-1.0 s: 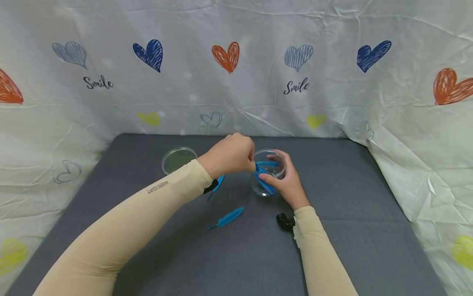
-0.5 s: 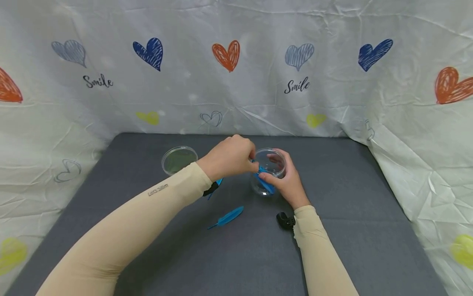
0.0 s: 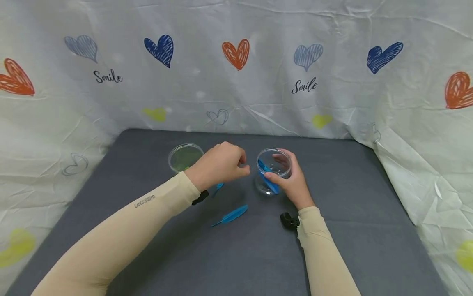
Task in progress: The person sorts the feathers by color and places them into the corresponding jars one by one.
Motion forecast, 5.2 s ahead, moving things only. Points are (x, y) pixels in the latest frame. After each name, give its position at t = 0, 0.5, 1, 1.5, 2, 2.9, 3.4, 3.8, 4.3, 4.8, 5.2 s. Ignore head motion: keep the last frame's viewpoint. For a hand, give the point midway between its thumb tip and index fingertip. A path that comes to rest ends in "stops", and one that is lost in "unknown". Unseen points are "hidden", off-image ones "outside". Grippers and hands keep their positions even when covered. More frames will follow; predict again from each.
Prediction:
blue feather: (233, 215) (233, 215) (233, 215) (233, 215) (232, 213) (233, 182) (249, 163) (263, 158) (268, 158) (274, 162) (272, 171)
left hand: (230, 169) (214, 192) (202, 211) (205, 221) (204, 222) (202, 191) (219, 170) (232, 163) (237, 162) (244, 164) (243, 159)

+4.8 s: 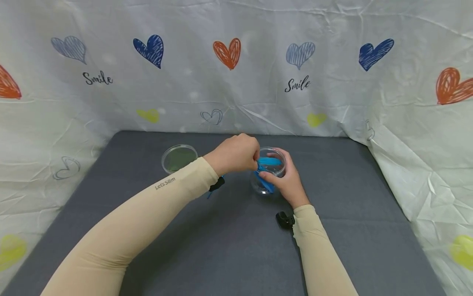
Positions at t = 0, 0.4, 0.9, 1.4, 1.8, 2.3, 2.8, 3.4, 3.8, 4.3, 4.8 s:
blue feather: (268, 161) (267, 171) (267, 171) (267, 171) (267, 171) (267, 171) (267, 171) (267, 171) (267, 171) (267, 171) hidden
blue feather: (216, 186) (216, 186) (216, 186) (216, 186) (203, 179) (211, 183) (211, 184) (211, 160) (224, 151) (242, 150) (248, 161)
left hand: (237, 164) (237, 159) (215, 175) (198, 190) (193, 196) (192, 198) (192, 200) (193, 177) (206, 164) (221, 162) (232, 165)

